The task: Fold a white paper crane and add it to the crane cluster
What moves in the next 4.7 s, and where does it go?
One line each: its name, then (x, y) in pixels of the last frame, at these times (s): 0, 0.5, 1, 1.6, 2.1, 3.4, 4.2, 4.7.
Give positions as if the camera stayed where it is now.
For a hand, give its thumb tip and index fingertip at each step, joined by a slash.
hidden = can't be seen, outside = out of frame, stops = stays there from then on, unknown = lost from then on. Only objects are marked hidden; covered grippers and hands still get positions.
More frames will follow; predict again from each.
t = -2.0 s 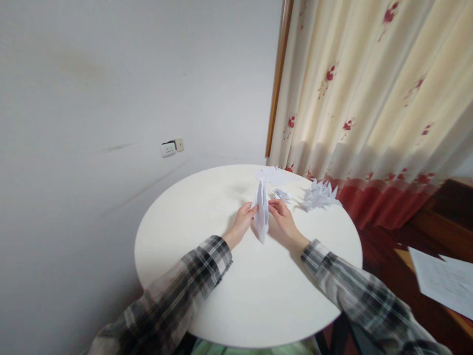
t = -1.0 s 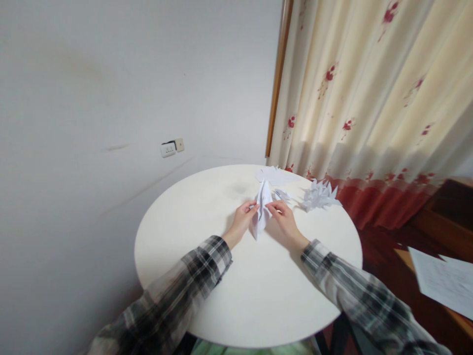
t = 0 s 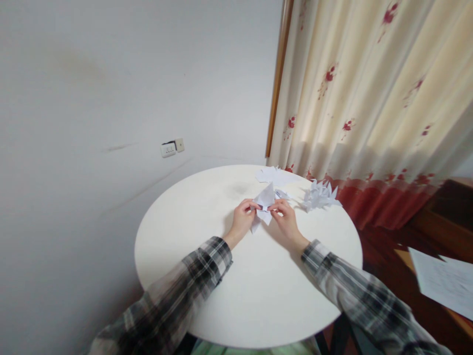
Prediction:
creased white origami paper: (264, 207) (262, 206) (268, 205) (270, 203) (273, 200) (266, 204) (262, 201) (264, 207)
left hand: (255, 211)/(260, 211) (260, 209)/(259, 206) (265, 216)/(262, 208) (262, 210)/(260, 210) (266, 215)/(264, 218) (259, 207)/(260, 201) (251, 202)/(253, 202) (257, 205)/(256, 209)
right hand: (270, 210)/(267, 211) (270, 208)/(268, 207) (275, 203)/(274, 203) (278, 202)/(277, 201) (283, 200)/(280, 197) (272, 206)/(271, 207) stops

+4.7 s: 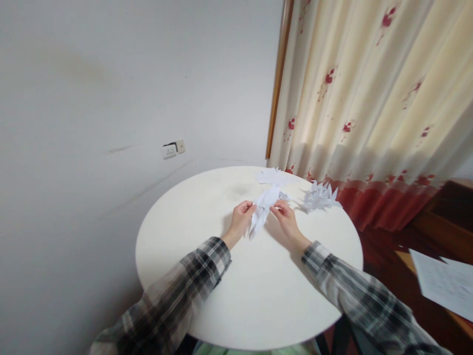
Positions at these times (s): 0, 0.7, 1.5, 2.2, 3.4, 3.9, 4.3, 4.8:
left hand: (257, 206)/(256, 210) (262, 213)/(261, 214) (264, 218)/(261, 207) (254, 207)/(250, 204) (257, 205)/(256, 200) (262, 214)/(260, 210) (258, 216)/(258, 208) (251, 219)/(255, 214)
right hand: (271, 208)/(270, 209) (273, 206)/(269, 203) (267, 210)/(268, 201) (273, 206)/(274, 205) (271, 212)/(269, 206) (273, 210)/(269, 208) (266, 215)/(266, 215) (258, 217)/(258, 208)

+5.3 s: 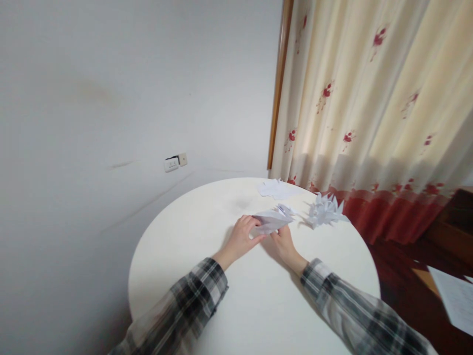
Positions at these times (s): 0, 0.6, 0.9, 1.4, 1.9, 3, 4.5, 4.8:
creased white origami paper: (269, 222) (264, 223) (259, 229) (260, 225) (262, 226) (256, 222) (252, 217) (252, 225)
left hand: (265, 236)/(261, 228) (262, 224)/(257, 224) (255, 219)/(254, 219) (252, 217)/(250, 216) (251, 217)/(254, 219) (247, 220)/(252, 211) (236, 220)/(234, 215) (232, 219)/(235, 211)
right hand: (268, 226)/(264, 218) (268, 229)/(266, 222) (273, 223)/(266, 224) (276, 220)/(274, 221) (277, 220)/(278, 222) (272, 231)/(267, 224) (276, 224)/(278, 225) (278, 222)/(280, 223)

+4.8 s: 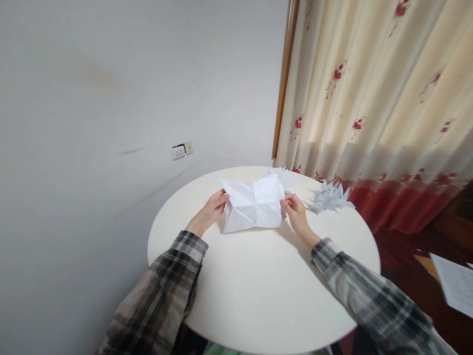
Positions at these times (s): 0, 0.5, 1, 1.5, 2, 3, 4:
creased white origami paper: (254, 204) (253, 211) (253, 207) (255, 207) (253, 216) (249, 212) (248, 210)
left hand: (232, 197)/(235, 190) (240, 204)/(245, 203) (235, 197)/(242, 200) (234, 199)/(233, 198) (231, 211)/(227, 209) (262, 220)/(259, 208) (257, 222)/(256, 211)
right hand: (282, 201)/(284, 203) (277, 205)/(282, 208) (277, 204)/(281, 208) (280, 202)/(285, 206) (275, 210)/(280, 214) (272, 206)/(277, 205) (260, 222)/(255, 211)

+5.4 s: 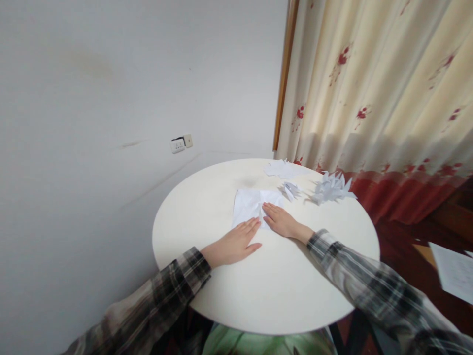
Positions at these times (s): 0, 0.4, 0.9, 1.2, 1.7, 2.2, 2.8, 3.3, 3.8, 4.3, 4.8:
creased white origami paper: (257, 208) (254, 210) (254, 210) (248, 215) (248, 218) (252, 226) (254, 223) (252, 224) (257, 224) (246, 214) (248, 214)
left hand: (260, 245)/(262, 224) (235, 248)/(239, 228) (229, 224)/(233, 222) (259, 220)/(261, 210) (243, 205)/(240, 196) (243, 211)/(244, 200) (244, 208)/(244, 199) (241, 209)/(241, 201) (256, 212)/(256, 207) (247, 215)/(261, 212) (259, 233)/(259, 214)
right hand: (265, 218)/(262, 207) (264, 222)/(261, 210) (264, 224)/(260, 212) (261, 233)/(256, 218) (262, 233)/(257, 218) (244, 215)/(240, 210) (243, 225)/(245, 206) (265, 213)/(269, 199) (264, 212)/(271, 199) (261, 208)/(260, 204) (254, 216)/(254, 203)

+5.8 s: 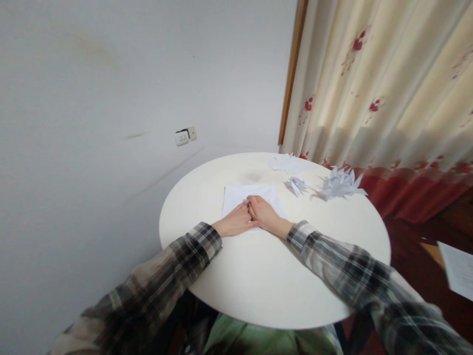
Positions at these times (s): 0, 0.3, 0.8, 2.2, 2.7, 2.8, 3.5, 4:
left hand: (263, 224)/(262, 216) (263, 226)/(261, 209) (247, 211)/(243, 199) (250, 199)/(252, 196) (244, 200)/(236, 191) (244, 200)/(234, 190) (251, 221)/(254, 207) (253, 225)/(260, 213)
right hand: (249, 207)/(246, 201) (251, 205)/(249, 197) (250, 214)/(252, 201) (248, 203)/(249, 192) (255, 199)/(265, 188) (257, 198)/(269, 187) (259, 194)/(269, 185) (253, 203)/(253, 193)

